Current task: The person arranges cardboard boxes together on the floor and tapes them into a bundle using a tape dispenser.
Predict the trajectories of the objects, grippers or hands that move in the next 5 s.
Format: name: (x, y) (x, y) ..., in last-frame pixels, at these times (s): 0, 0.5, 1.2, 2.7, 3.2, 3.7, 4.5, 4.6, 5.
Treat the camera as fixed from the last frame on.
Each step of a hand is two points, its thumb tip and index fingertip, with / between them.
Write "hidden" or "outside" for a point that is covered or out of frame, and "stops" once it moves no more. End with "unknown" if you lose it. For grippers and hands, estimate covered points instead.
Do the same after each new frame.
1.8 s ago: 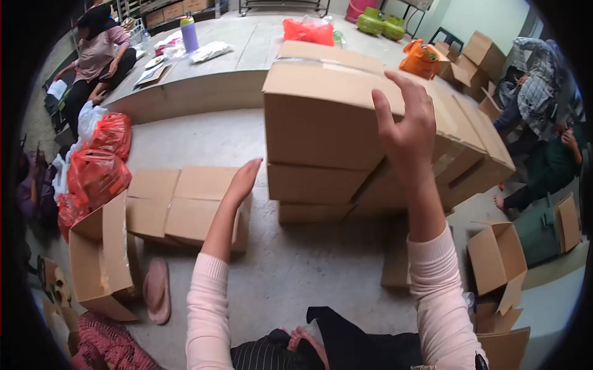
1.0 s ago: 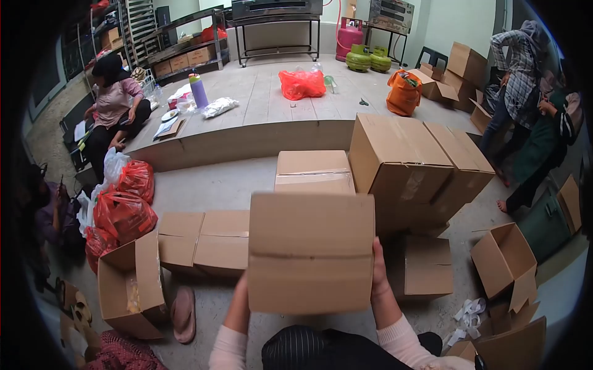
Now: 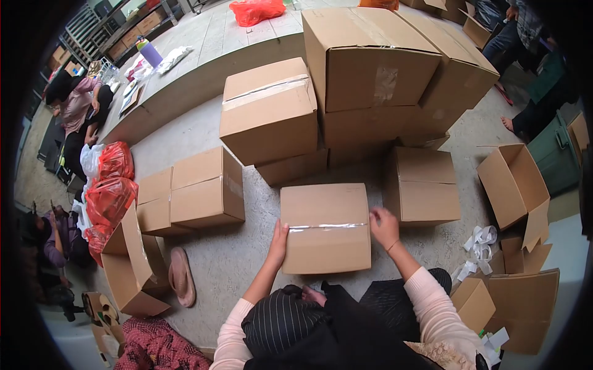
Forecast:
taped cardboard box: (325, 228) (324, 227) (285, 229) (285, 229) (294, 234) (303, 242) stops
taped cardboard box: (269, 110) (269, 110) (269, 110) (395, 212) (385, 222) (386, 220) (387, 222) (388, 225) (388, 227)
small closed cardboard box: (423, 187) (431, 185) (459, 181) stops
left hand: (281, 224)/(287, 222) (373, 235)/(367, 228) (229, 159)/(228, 152) (348, 234)/(342, 202) (328, 209)/(309, 186) (263, 223)/(252, 212) (278, 251)/(260, 235) stops
right hand: (370, 214)/(371, 209) (406, 186)/(403, 176) (302, 141)/(311, 114) (454, 206)/(434, 198) (407, 209)/(418, 197) (410, 196)/(428, 183) (404, 171)/(404, 178) stops

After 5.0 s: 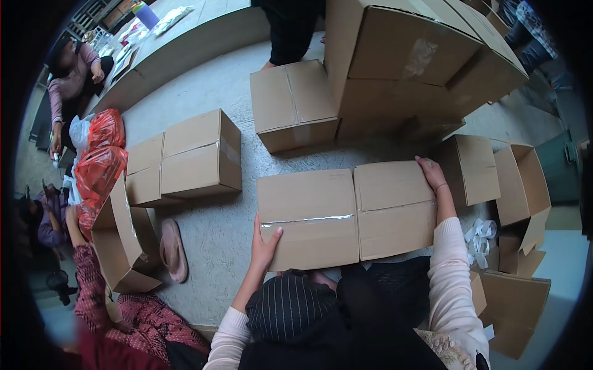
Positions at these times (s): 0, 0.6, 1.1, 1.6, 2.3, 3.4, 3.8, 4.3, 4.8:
taped cardboard box: (396, 209) (392, 210) (412, 205) (396, 205) (394, 210) (394, 207) (405, 212) stops
left hand: (282, 231)/(262, 212) (281, 232)/(261, 215) (281, 233)/(264, 214) (288, 223)/(270, 202) (288, 232)/(267, 214) (377, 202)/(354, 169) (338, 274)/(334, 233) (308, 266)/(305, 246) (245, 220)/(234, 206)
right hand: (417, 157)/(417, 163) (420, 185)/(441, 173) (443, 180)/(451, 170) (422, 164)/(431, 167) (414, 170)/(420, 162) (415, 168)/(422, 160) (308, 195)/(314, 173) (315, 180)/(326, 174) (335, 236)/(345, 220)

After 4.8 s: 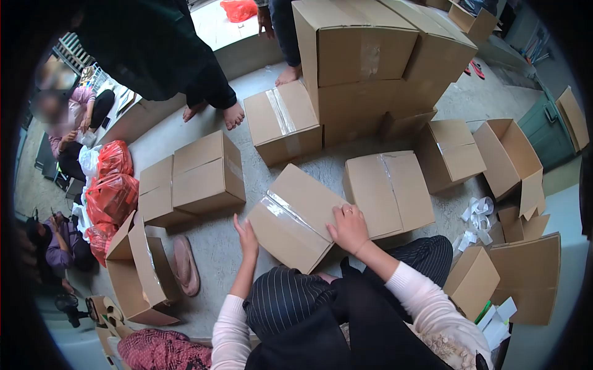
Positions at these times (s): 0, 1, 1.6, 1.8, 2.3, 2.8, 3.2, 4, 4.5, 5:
taped cardboard box: (296, 217) (316, 219) (319, 217) (323, 216) (314, 208) (316, 220) stops
taped cardboard box: (389, 194) (394, 198) (394, 197) (398, 200) (400, 198) (396, 238) stops
left hand: (250, 219)/(240, 210) (284, 187)/(278, 189) (273, 180)/(273, 186) (292, 186)/(285, 180) (356, 191)/(348, 166) unknown
right hand: (329, 220)/(337, 206) (360, 167)/(367, 164) (369, 164)/(370, 159) (393, 186)/(401, 172) (373, 246)/(373, 218) (322, 208)/(321, 190) (283, 202)/(286, 179) (292, 202)/(295, 180) (294, 206)/(297, 184) (288, 203)/(291, 180)

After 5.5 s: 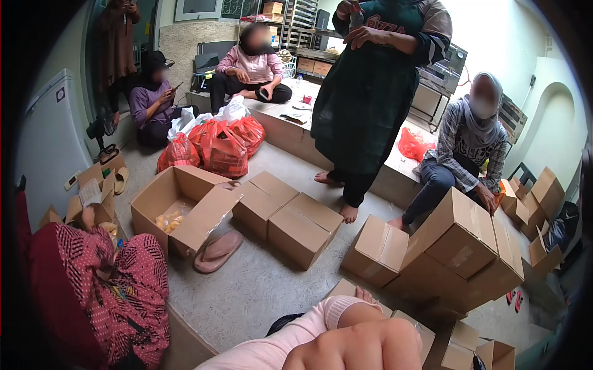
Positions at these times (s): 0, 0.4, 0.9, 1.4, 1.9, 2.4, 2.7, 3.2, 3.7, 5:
left hand: outside outside outside outside outside outside (334, 357)/outside (369, 348)/outside (411, 361)/outside outside/(369, 366)
right hand: (346, 298)/(358, 288) (346, 298)/(357, 289) (346, 298)/(358, 288) (345, 346)/(355, 335) (341, 363)/(352, 352) (341, 362)/(353, 351) unknown

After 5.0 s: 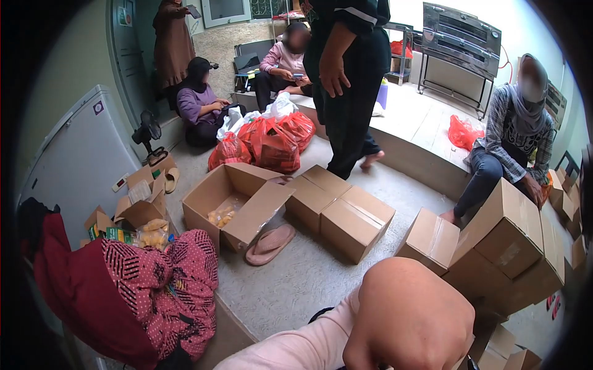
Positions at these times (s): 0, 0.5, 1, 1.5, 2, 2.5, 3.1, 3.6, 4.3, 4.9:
left hand: outside/(402, 367) outside/(408, 360) outside/(405, 356) outside outside/(400, 363) outside outside/(396, 368) outside/(393, 365) outside/(387, 362) outside

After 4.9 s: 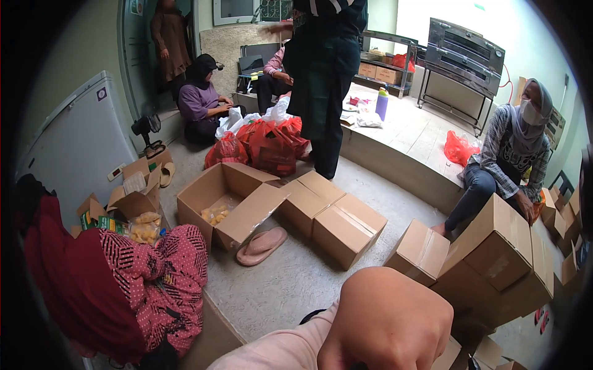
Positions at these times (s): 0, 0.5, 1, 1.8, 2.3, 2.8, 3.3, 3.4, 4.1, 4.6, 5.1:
left hand: outside outside outside outside outside outside outside outside/(381, 369) outside stops

